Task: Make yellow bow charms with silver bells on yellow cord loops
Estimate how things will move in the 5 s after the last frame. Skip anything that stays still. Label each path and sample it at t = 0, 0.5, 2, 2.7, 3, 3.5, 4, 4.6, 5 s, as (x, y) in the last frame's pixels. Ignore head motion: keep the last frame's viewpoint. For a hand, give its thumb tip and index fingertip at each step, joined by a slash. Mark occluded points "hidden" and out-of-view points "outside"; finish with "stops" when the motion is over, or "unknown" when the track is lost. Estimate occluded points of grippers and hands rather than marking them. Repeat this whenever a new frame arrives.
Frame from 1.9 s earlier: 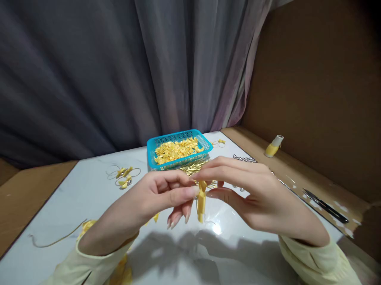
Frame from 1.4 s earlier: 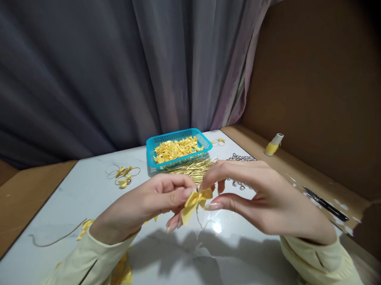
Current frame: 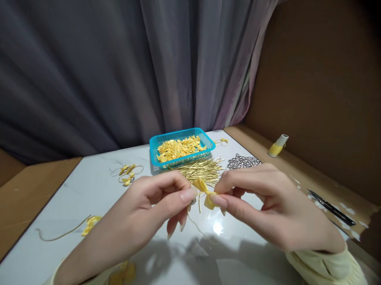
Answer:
yellow ribbon bow with silver bell and cord: (205, 194) (210, 191) (202, 206) (204, 198) (196, 183) (194, 182) (196, 189) (199, 188) (196, 175)
left hand: (196, 190)/(190, 211) (197, 192)/(196, 203) (198, 193)/(201, 204) (201, 193)/(200, 211) (194, 177)/(198, 194) (188, 176)/(188, 199) (189, 183)/(187, 216) (191, 180)/(204, 200) (188, 176)/(198, 179)
right hand: (215, 200)/(226, 217) (217, 199)/(226, 209) (224, 198)/(214, 215) (215, 198)/(211, 195) (205, 209)/(194, 182) (198, 199)/(210, 209) (189, 199)/(195, 214) (197, 190)/(201, 202) (213, 193)/(222, 216)

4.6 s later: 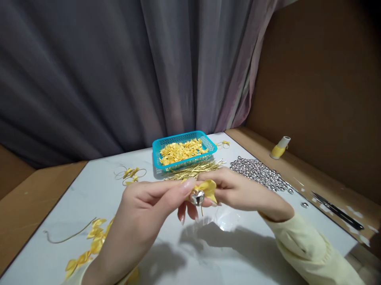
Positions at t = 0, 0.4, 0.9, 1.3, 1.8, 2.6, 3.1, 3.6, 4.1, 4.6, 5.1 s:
yellow ribbon bow with silver bell and cord: (202, 191) (198, 179) (197, 178) (200, 182) (200, 186) (197, 186) (198, 181) (198, 179) (200, 174) (208, 185) (209, 187)
left hand: (193, 183)/(206, 202) (190, 180)/(200, 182) (191, 180)/(199, 192) (193, 183)/(202, 203) (191, 184)/(201, 210) (187, 177)/(200, 185) (190, 181)/(209, 181) (193, 185)/(211, 183) (189, 184)/(208, 172) unknown
right hand: (199, 193)/(203, 204) (215, 196)/(224, 218) (234, 172)/(230, 178) (198, 203)/(203, 217) (196, 196)/(206, 218) (200, 210)/(213, 222) (204, 192)/(201, 204) (196, 194)/(196, 189) (207, 188)/(205, 177) (231, 180)/(217, 190) (236, 186)/(219, 193)

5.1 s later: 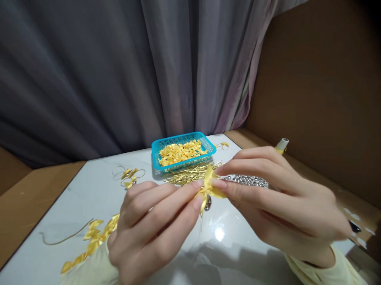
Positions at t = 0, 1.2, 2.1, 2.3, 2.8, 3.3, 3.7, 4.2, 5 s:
yellow ribbon bow with silver bell and cord: (208, 188) (200, 189) (196, 197) (194, 196) (200, 197) (203, 196) (205, 194) (207, 195) (202, 183)
right hand: (234, 188)/(217, 195) (216, 189)/(207, 188) (213, 190)/(204, 196) (213, 187)/(202, 195) (212, 191)/(203, 197) (225, 197)/(212, 207) (225, 194)/(215, 203) (211, 203)/(216, 204) (215, 188)/(210, 173)

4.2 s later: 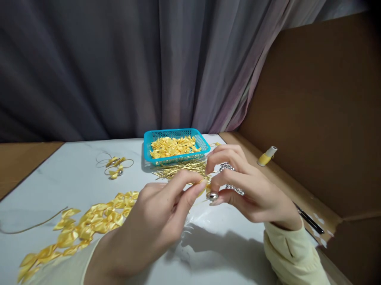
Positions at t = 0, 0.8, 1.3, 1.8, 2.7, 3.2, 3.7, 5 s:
yellow ribbon bow with silver bell and cord: (208, 189) (205, 176) (198, 167) (194, 165) (194, 167) (196, 167) (187, 165) (186, 165)
left hand: (197, 188)/(204, 194) (192, 178)/(202, 175) (183, 170)/(193, 169) (183, 166)/(190, 166) (183, 167)/(189, 169) (181, 165)/(186, 168) (173, 163)/(179, 164) (177, 153)/(181, 161)
right hand: (211, 197)/(216, 199) (215, 183)/(217, 166) (208, 196)/(209, 192) (212, 199)/(209, 201) (209, 205)/(199, 201) (188, 203)/(177, 200) (198, 181)/(190, 170) (212, 191)/(200, 190)

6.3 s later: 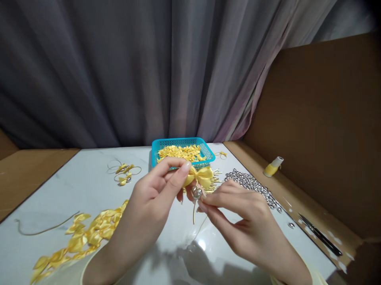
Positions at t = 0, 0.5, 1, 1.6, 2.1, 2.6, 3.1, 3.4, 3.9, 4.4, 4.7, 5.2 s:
yellow ribbon bow with silver bell and cord: (197, 178) (196, 179) (198, 180) (199, 178) (197, 176) (204, 182) (200, 189) (199, 189) (195, 188) (195, 188) (196, 188) (194, 185)
left hand: (189, 166)/(191, 176) (191, 165)/(193, 174) (193, 168)/(196, 180) (193, 171)/(196, 183) (190, 169)/(195, 166) (203, 169)/(201, 190) (207, 188)/(205, 214) (202, 180)/(195, 212) (198, 174)/(191, 216) (200, 173)/(187, 216) (202, 173)/(192, 213) (199, 170)/(189, 211)
right hand: (207, 207)/(198, 215) (210, 204)/(200, 210) (208, 207)/(209, 206) (197, 203)/(195, 189) (202, 191)/(197, 185) (206, 200)/(199, 201) (205, 202)/(200, 203) (206, 197)/(204, 204) (215, 206)/(214, 200) (206, 205)/(198, 206) (207, 199)/(202, 215) (204, 209)/(198, 195)

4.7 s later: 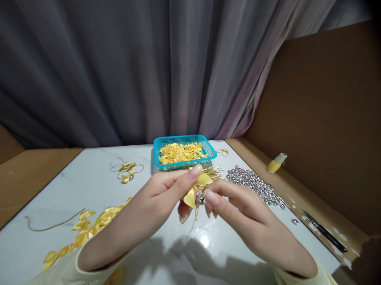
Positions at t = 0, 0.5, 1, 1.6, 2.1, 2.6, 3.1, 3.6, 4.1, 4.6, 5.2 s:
yellow ribbon bow with silver bell and cord: (197, 186) (195, 183) (199, 188) (200, 191) (202, 190) (201, 188) (203, 186) (204, 186) (207, 189) stops
left hand: (203, 170)/(193, 211) (199, 167)/(190, 209) (203, 173)/(194, 211) (202, 179)/(192, 215) (203, 177)/(197, 208) (203, 174)/(196, 210) (204, 171)/(191, 208) (206, 174)/(198, 210) (206, 179)/(199, 211) (208, 184)/(202, 207) (205, 183)/(197, 208)
right hand: (208, 197)/(203, 213) (206, 207)/(199, 193) (206, 207)/(202, 206) (212, 207)/(207, 208) (207, 222)/(208, 213) (212, 201)/(210, 208) (215, 208)/(212, 205) (222, 214)/(220, 211) (222, 204)/(213, 199) (222, 203)/(212, 209) (218, 200)/(207, 198)

